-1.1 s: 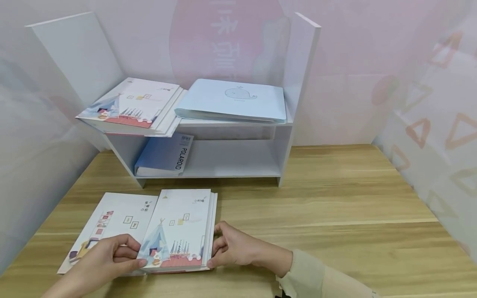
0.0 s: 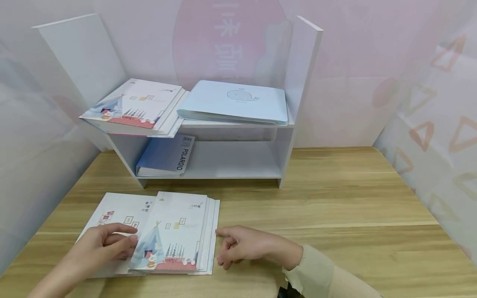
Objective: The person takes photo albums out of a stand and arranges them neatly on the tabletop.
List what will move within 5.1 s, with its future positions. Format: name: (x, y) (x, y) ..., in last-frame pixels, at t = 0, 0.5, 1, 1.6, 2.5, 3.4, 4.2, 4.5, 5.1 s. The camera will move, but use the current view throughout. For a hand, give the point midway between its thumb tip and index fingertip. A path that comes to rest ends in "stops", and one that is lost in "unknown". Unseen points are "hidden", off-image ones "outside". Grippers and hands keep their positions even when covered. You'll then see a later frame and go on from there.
blue Polaroid photo album: (166, 156) (166, 156) (166, 156) (166, 156) (167, 155) (167, 160) (167, 161) (167, 162) (168, 165)
left hand: (131, 235) (130, 220) (125, 192) (128, 162) (136, 158) (135, 168) (138, 172) (138, 172) (139, 175)
right hand: (210, 244) (210, 231) (209, 204) (200, 179) (180, 166) (181, 170) stops

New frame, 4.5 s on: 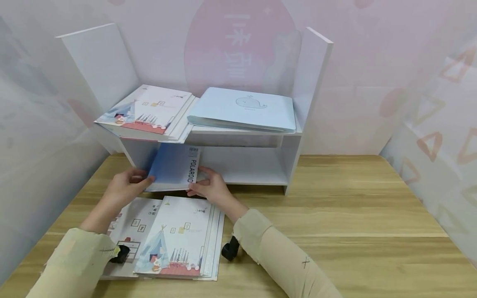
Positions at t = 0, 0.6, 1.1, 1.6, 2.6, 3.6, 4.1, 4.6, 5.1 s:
blue Polaroid photo album: (175, 166) (175, 169) (180, 169) (181, 173) (190, 174) (201, 176) (208, 179) (215, 186) (223, 193)
left hand: (146, 175) (148, 178) (152, 178) (153, 181) (160, 184) (169, 187) (176, 192) (185, 198) (193, 206)
right hand: (188, 175) (190, 177) (194, 178) (197, 181) (206, 184) (218, 188) (225, 192) (232, 200) (240, 206)

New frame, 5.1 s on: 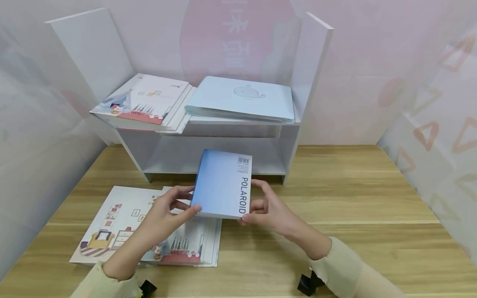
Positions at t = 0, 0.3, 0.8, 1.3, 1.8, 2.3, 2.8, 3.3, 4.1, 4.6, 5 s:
blue Polaroid photo album: (222, 184) (227, 188) (234, 196) (240, 204) (243, 208) (247, 214) (250, 221) (251, 223) (250, 223) stops
left hand: (192, 197) (197, 203) (204, 211) (211, 219) (214, 222) (218, 228) (222, 236) (222, 237) (222, 239) stops
right hand: (239, 197) (243, 202) (251, 211) (257, 220) (261, 224) (265, 228) (269, 233) (269, 235) (269, 233) (267, 236) (269, 237)

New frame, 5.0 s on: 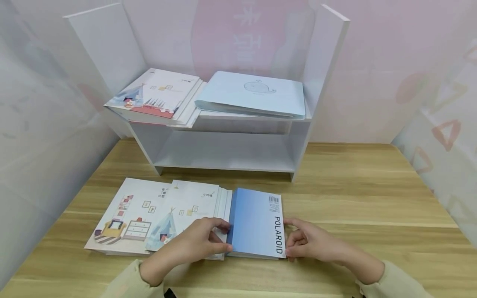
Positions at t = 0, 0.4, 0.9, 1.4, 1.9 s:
left hand: (227, 237) (225, 229) (218, 209) (201, 168) unknown
right hand: (276, 234) (279, 225) (285, 196) (293, 164) unknown

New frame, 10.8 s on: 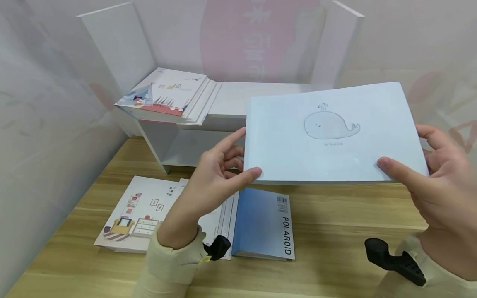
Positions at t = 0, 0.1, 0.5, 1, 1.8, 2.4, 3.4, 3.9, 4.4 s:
light blue whale photo album: (332, 136) (336, 137) (341, 143) (344, 160) (347, 182) (354, 196) (355, 214) (354, 221) (352, 224)
left hand: (247, 150) (250, 151) (258, 156) (270, 167) (279, 188) (290, 201) (296, 218) (296, 225) (295, 228)
right hand: (380, 148) (382, 150) (385, 155) (383, 171) (386, 195) (392, 206) (391, 221) unknown

